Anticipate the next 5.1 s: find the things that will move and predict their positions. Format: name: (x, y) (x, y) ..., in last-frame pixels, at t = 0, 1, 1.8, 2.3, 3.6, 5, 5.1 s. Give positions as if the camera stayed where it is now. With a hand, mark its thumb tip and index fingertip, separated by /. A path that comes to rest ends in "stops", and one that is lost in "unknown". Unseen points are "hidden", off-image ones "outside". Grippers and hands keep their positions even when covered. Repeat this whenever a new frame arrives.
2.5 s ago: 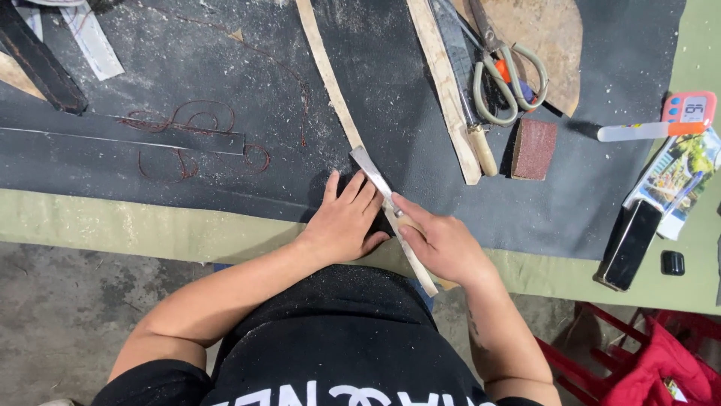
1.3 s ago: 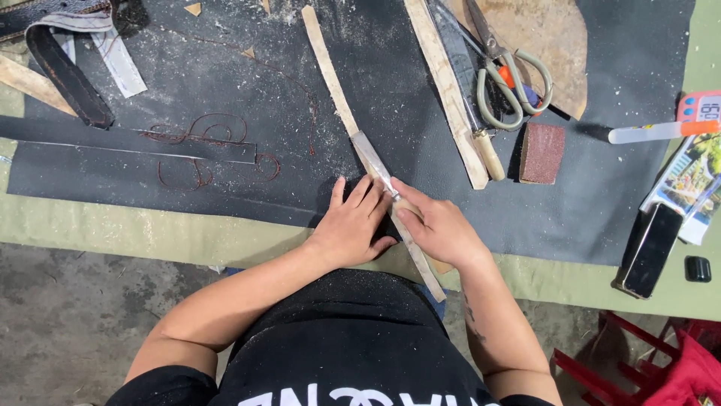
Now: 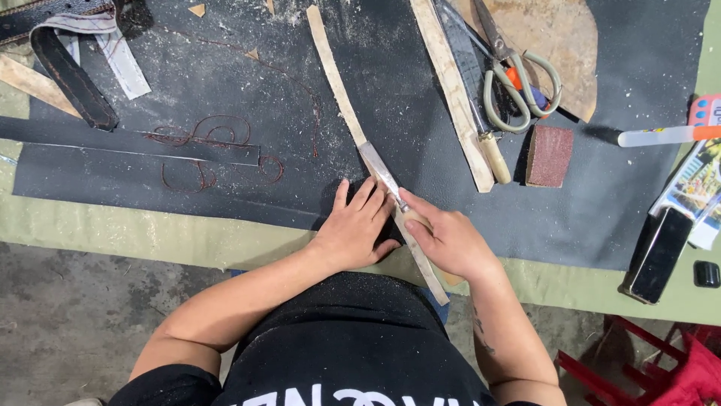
wood-handled chisel: (403, 208) (394, 189) (387, 173) (389, 176) (409, 208) (400, 198) (401, 198)
right hand: (411, 224)/(404, 196) (403, 206)/(391, 176) (392, 191)/(381, 158) (393, 190)/(384, 159) (417, 226)/(408, 195) (407, 212)/(400, 186) (410, 216)/(402, 188)

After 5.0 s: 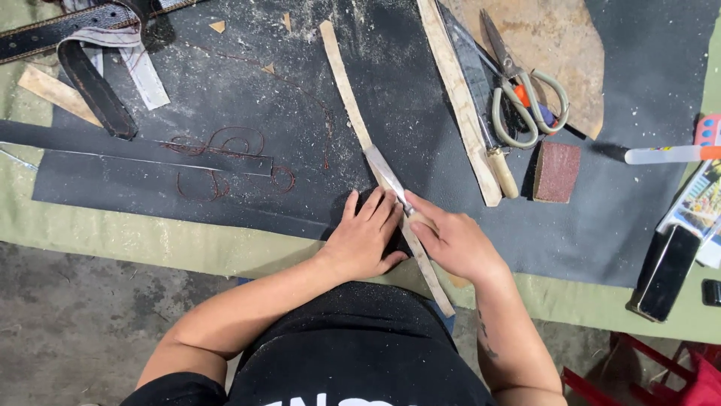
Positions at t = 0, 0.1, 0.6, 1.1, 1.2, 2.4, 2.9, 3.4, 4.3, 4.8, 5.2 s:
wood-handled chisel: (409, 211) (409, 212) (402, 198) (388, 168) (388, 169) (442, 213) (442, 215) (443, 217) (434, 223) (404, 229) (396, 217)
narrow beige leather strip: (380, 174) (378, 172) (380, 174) (379, 172) (378, 173) (368, 181) (373, 165) (372, 167) (346, 118) (349, 120) (344, 110)
left hand: (404, 257)/(399, 206) (404, 257)/(400, 206) (405, 256)/(400, 205) (405, 256)/(399, 203) (405, 255)/(399, 203) (403, 241)/(400, 239) (392, 228)/(396, 224) (388, 184)/(383, 183) (349, 129)/(350, 129) (395, 251)/(384, 209) (392, 251)/(385, 207)
right hand: (416, 226)/(409, 199) (418, 229)/(411, 201) (409, 214)/(400, 184) (391, 186)/(382, 153) (394, 188)/(385, 155) (446, 231)/(440, 193) (446, 235)/(442, 197) (446, 238)/(441, 199) (440, 244)/(431, 206) (407, 245)/(402, 216) (396, 228)/(391, 197)

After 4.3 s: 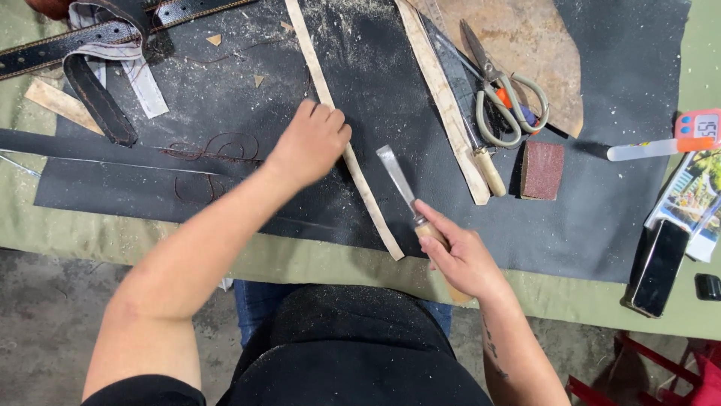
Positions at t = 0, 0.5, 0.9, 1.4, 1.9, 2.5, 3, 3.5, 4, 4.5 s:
wood-handled chisel: (420, 220) (393, 228) (384, 215) (384, 216) (385, 215) (381, 203) (373, 190) (369, 184) (366, 167) (364, 161)
narrow beige leather strip: (335, 124) (338, 126) (333, 117) (334, 117) (336, 129) (341, 136) (341, 139) (340, 139) (339, 137) (338, 133)
left hand: (338, 135)/(339, 134) (385, 251)/(374, 210) (383, 251)/(375, 209) (384, 252)/(376, 210) (385, 251)/(377, 207) stops
right hand: (427, 240)/(417, 204) (395, 243)/(391, 215) (384, 225)/(379, 197) (385, 224)/(380, 197) (385, 223)/(381, 195) (382, 210)/(377, 183) (374, 198)/(366, 168) (370, 192)/(363, 164) (367, 176)/(361, 148) (366, 170)/(360, 143)

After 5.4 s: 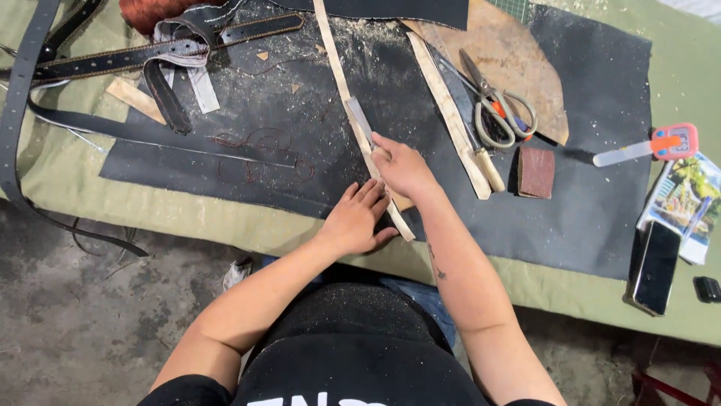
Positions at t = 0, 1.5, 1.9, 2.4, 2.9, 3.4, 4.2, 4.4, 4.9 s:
wood-handled chisel: (375, 148) (385, 156) (387, 158) (389, 159) (412, 196) (412, 213) (407, 209) (398, 197) (399, 192)
narrow beige leather strip: (353, 118) (359, 127) (359, 128) (359, 129) (360, 133) (360, 138) stops
right hand: (373, 155)/(369, 138) (387, 168)/(383, 139) (387, 171)/(384, 139) (389, 174)/(388, 138) (415, 208)/(406, 181) (414, 225)/(407, 203) (407, 218)/(401, 198) (402, 209)/(396, 188) (400, 201)/(394, 180)

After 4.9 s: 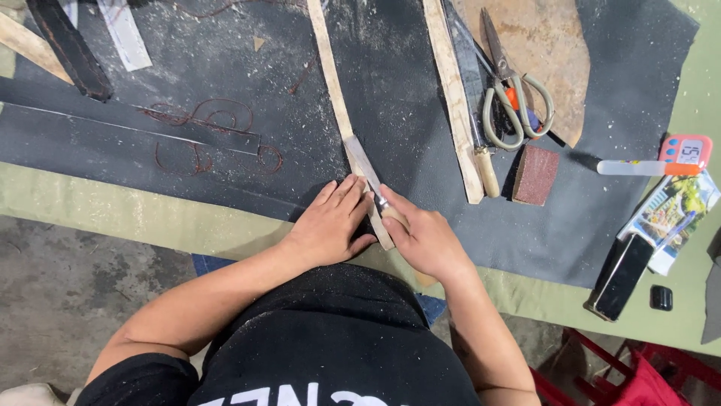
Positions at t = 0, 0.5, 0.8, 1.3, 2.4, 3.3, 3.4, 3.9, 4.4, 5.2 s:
wood-handled chisel: (384, 204) (382, 198) (381, 194) (380, 185) (372, 163) (365, 141) (369, 151) (365, 117) (405, 163) (421, 160)
narrow beige leather strip: (344, 122) (343, 119) (342, 119) (342, 119) (341, 118) (341, 117) (342, 117) (340, 110) (342, 105) (326, 76)
left hand: (375, 241)/(370, 197) (375, 240)/(371, 195) (375, 240)/(371, 194) (376, 239)/(372, 193) (376, 240)/(371, 192) (376, 240)/(371, 194) (375, 241)/(372, 195) (375, 240)/(371, 193) (381, 236)/(375, 191) (334, 98)/(335, 93)
right hand: (385, 218)/(380, 186) (385, 212)/(380, 181) (384, 208)/(378, 178) (384, 196)/(375, 167) (375, 176)/(369, 148) (369, 159)/(363, 129) (372, 164)/(366, 134) (365, 133)/(367, 97) (402, 184)/(410, 147) (416, 178)/(424, 147)

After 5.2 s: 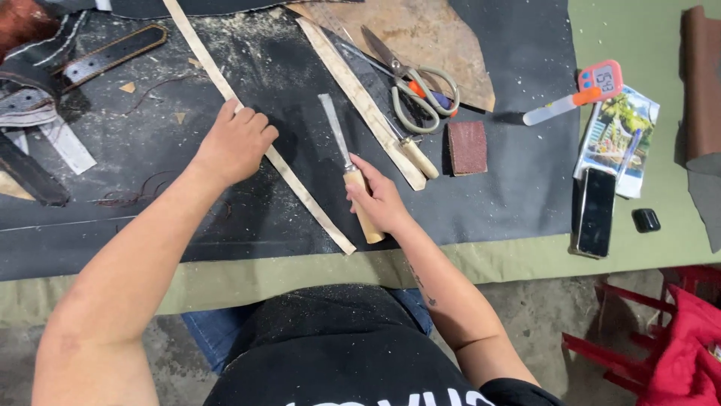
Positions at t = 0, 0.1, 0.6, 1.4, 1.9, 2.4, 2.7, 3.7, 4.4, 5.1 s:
wood-handled chisel: (350, 168) (350, 168) (351, 168) (350, 168) (351, 168) (340, 197) (340, 206) (325, 192) (320, 191) (310, 181)
narrow beige leather strip: (250, 126) (242, 129) (197, 86) (217, 97) (219, 98) (234, 106) (244, 114) (231, 103) stops
left hand: (263, 141)/(264, 137) (266, 140)/(265, 135) (181, 80)/(194, 95) (241, 110)/(235, 105) (218, 123)/(244, 90) (348, 237)/(327, 190) (345, 238)/(325, 194) (329, 228)/(316, 186) stops
right hand: (350, 184)/(350, 157) (350, 186)/(351, 157) (350, 184)/(350, 155) (349, 183)/(351, 156) (350, 183)/(353, 156) (350, 214)/(337, 183) (343, 219)/(332, 195) (328, 203)/(318, 181) (324, 201)/(312, 178) (313, 191)/(302, 168)

